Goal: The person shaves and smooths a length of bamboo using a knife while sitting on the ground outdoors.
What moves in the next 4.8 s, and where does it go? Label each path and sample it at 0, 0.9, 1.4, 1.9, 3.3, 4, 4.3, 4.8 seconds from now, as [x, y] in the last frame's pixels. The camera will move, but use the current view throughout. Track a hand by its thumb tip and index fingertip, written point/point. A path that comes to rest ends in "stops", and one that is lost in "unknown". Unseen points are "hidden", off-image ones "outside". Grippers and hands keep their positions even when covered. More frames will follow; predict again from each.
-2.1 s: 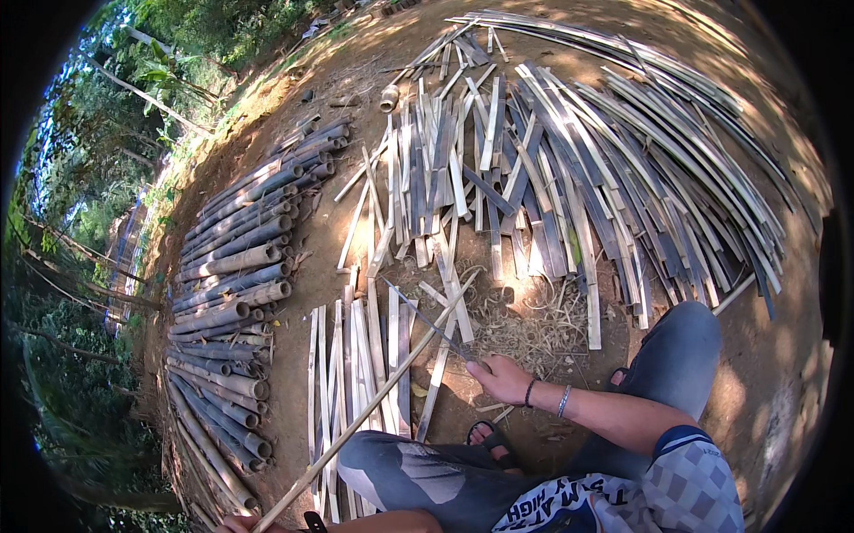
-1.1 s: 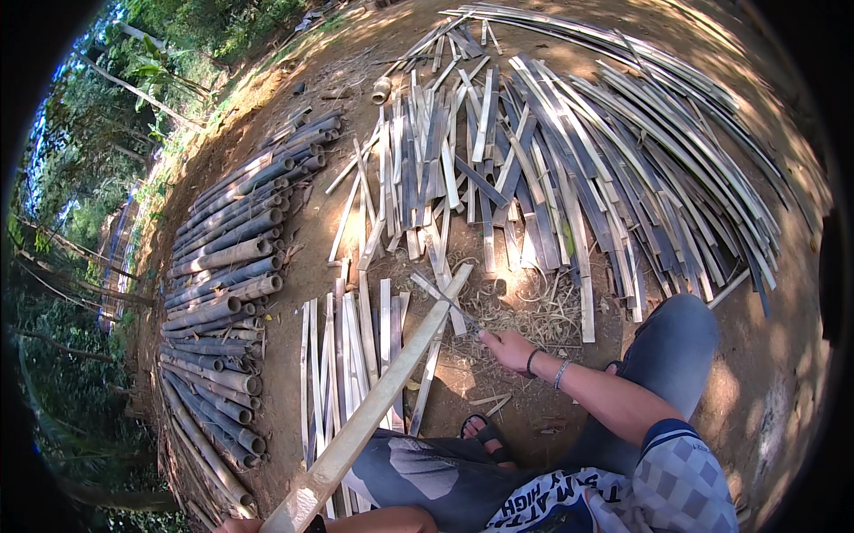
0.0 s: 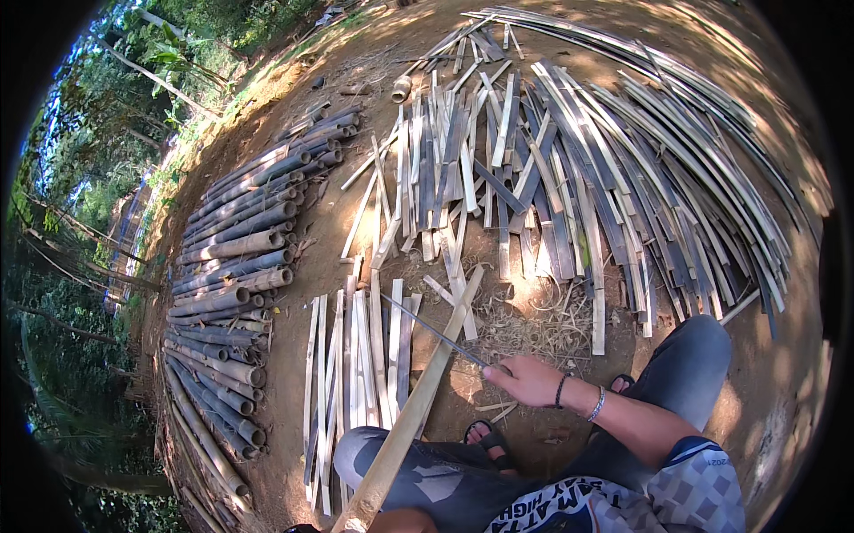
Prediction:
long knife with wooden handle: [447, 341] [444, 354] [467, 319] [476, 316] [460, 354] [479, 340] [460, 354] [453, 355]
pale flat bamboo strip: [415, 406] [414, 410] [427, 407] [420, 396] [349, 383] [350, 397] [356, 403] [360, 404]
left hand: outside outside outside outside [215, 407]/[247, 399] [223, 422]/[258, 409] [214, 443]/[256, 427] [217, 450]/[262, 432]
right hand: [485, 372]/[508, 385] [490, 379]/[512, 391] [496, 343]/[516, 359] [493, 339]/[512, 363] [485, 399]/[500, 399] [504, 372]/[508, 395] [490, 385]/[496, 405] [490, 386]/[495, 402]

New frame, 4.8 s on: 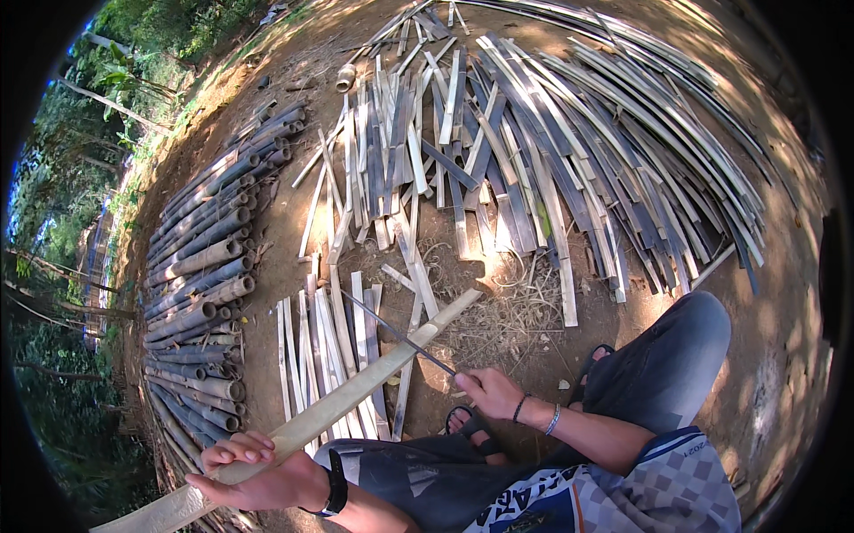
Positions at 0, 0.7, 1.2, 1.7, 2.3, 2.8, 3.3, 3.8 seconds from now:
long knife with wooden handle: [416, 348] [446, 333] [437, 337] [429, 340] [443, 333] [442, 331] [434, 338] [360, 405]
left hand: [190, 482]/[226, 458] [189, 478]/[223, 455] [190, 480]/[226, 458] [188, 475]/[222, 451] [189, 477]/[225, 455] [187, 476]/[224, 453] [188, 475]/[225, 456] [200, 500]/[244, 474]
right hand: [458, 376]/[468, 390] [468, 360]/[480, 381] [465, 359]/[479, 384] [456, 366]/[470, 386] [464, 358]/[479, 380] [463, 354]/[479, 377] [463, 360]/[478, 383] [424, 444]/[440, 437]

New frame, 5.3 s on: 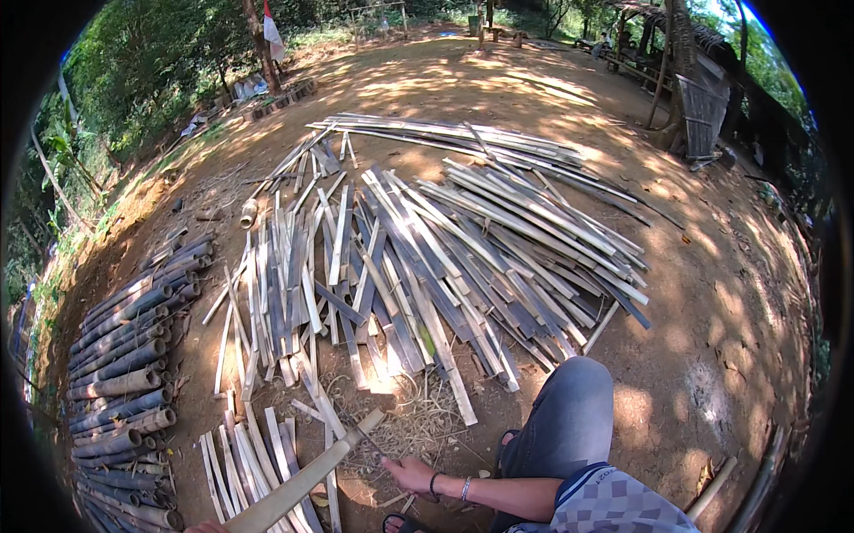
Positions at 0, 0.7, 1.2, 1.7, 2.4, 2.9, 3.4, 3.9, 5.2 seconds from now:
long knife with wooden handle: [376, 448] [368, 456] [352, 454] [369, 451] [374, 427] [358, 464] [352, 465] [376, 446] [402, 438]
pale flat bamboo strip: [274, 504] [288, 503] [305, 513] [320, 520] [215, 518] [218, 504] [213, 510] [227, 507] [225, 521]
right hand: [382, 459]/[404, 484] [377, 469]/[400, 489] [368, 466]/[387, 481] [374, 467]/[396, 477] [392, 461]/[412, 470] [388, 484]/[405, 494] [384, 480]/[404, 492] [398, 463]/[417, 478] [417, 457]/[435, 468]

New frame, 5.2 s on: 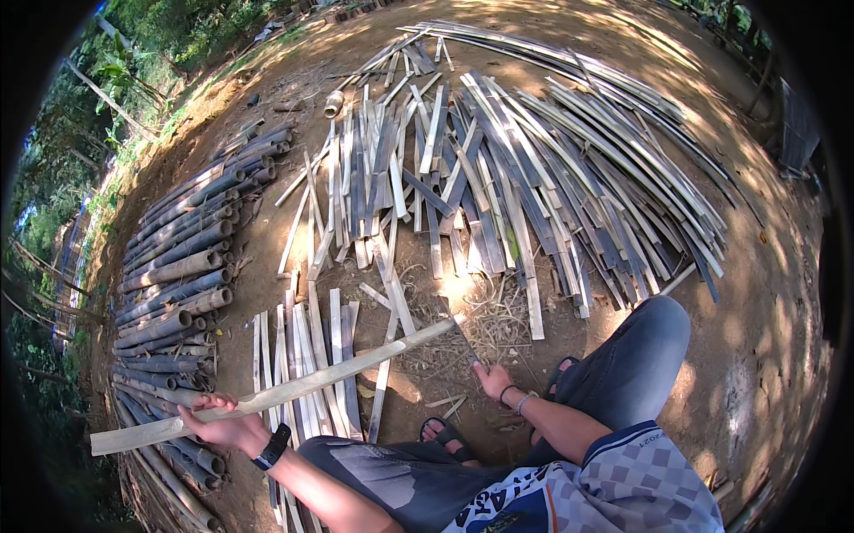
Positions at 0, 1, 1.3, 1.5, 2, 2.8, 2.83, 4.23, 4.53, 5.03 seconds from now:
long knife with wooden handle: [466, 338] [462, 282] [470, 294] [473, 274] [566, 195] [563, 199] [562, 198] [557, 199] [576, 197] [592, 192]
pale flat bamboo strip: [287, 390] [242, 446] [267, 401] [267, 401] hidden hidden hidden hidden hidden hidden
left hand: [178, 410]/[201, 403] [250, 509]/[254, 486] [243, 462]/[268, 456] [248, 428]/[255, 417] unknown
right hand: [476, 362]/[488, 379] [487, 322]/[490, 350] [494, 337]/[500, 361] [495, 344]/[509, 359] [557, 235]/[568, 248] [566, 237]/[567, 254] [566, 237]/[567, 253] [565, 237]/[564, 253] [584, 229]/[579, 246] [599, 225]/[596, 241]

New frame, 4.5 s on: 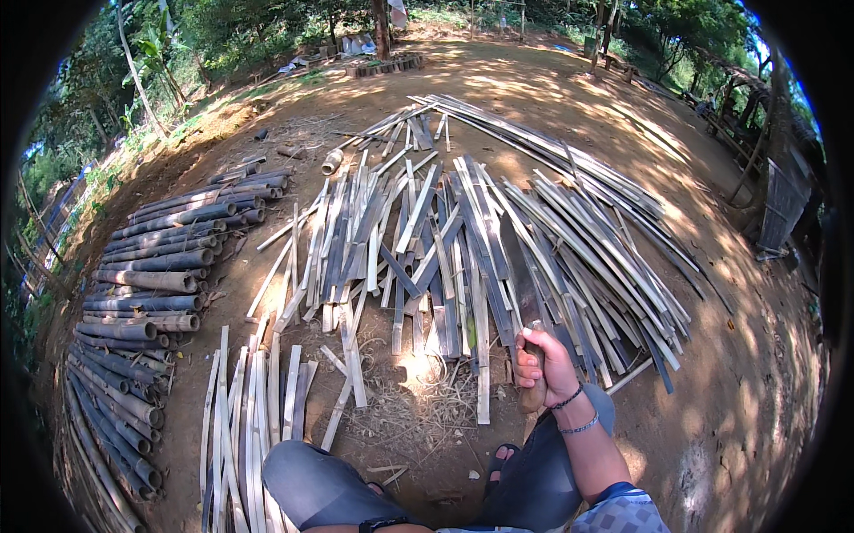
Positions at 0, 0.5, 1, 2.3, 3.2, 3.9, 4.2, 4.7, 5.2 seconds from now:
long knife with wooden handle: [526, 301] [542, 296] [564, 294] [587, 298] [598, 375] [652, 422] [648, 417] [508, 417] [510, 445]
right hand: [529, 331]/[523, 345] [545, 327]/[540, 341] [559, 325]/[553, 339] [582, 338]/[578, 340] [588, 431]/[581, 429] [629, 472]/[624, 465] [612, 467]/[610, 463] [548, 427]/[545, 417] [544, 431]/[539, 421]

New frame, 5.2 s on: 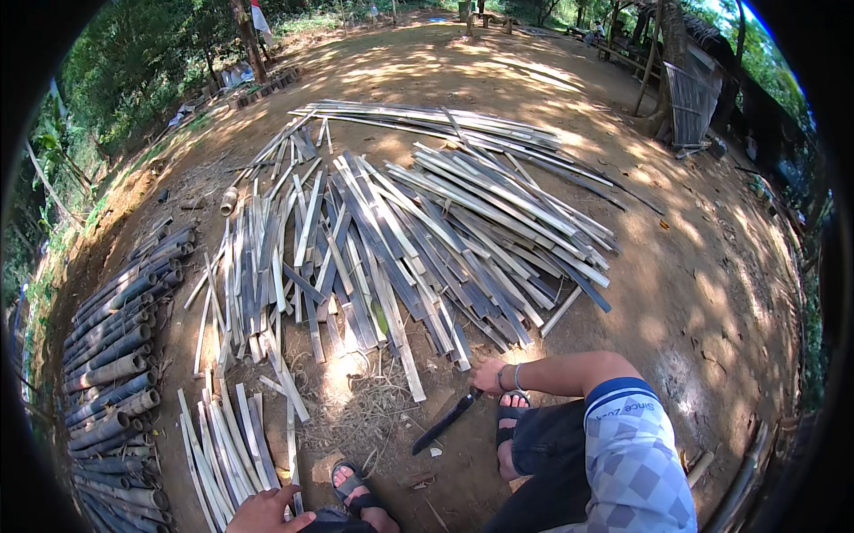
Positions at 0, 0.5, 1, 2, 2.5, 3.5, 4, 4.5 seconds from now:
pale flat bamboo strip: hidden [502, 288] [421, 265] [397, 318] [346, 328] [338, 267] [335, 293] [347, 293]
left hand: [320, 519]/[299, 493] [329, 518]/[310, 489] [329, 514]/[310, 485] [325, 511]/[308, 484] [318, 490]/[308, 464] [356, 462]/[351, 464] [355, 466]/[351, 469] [351, 498]/[350, 474]
right hand: [486, 389]/[478, 381] [517, 342]/[522, 325] [421, 347]/[424, 355] [383, 423]/[386, 433] [375, 446]/[375, 450] [358, 452]/[363, 444] [354, 452]/[360, 449] [372, 442]/[378, 437]

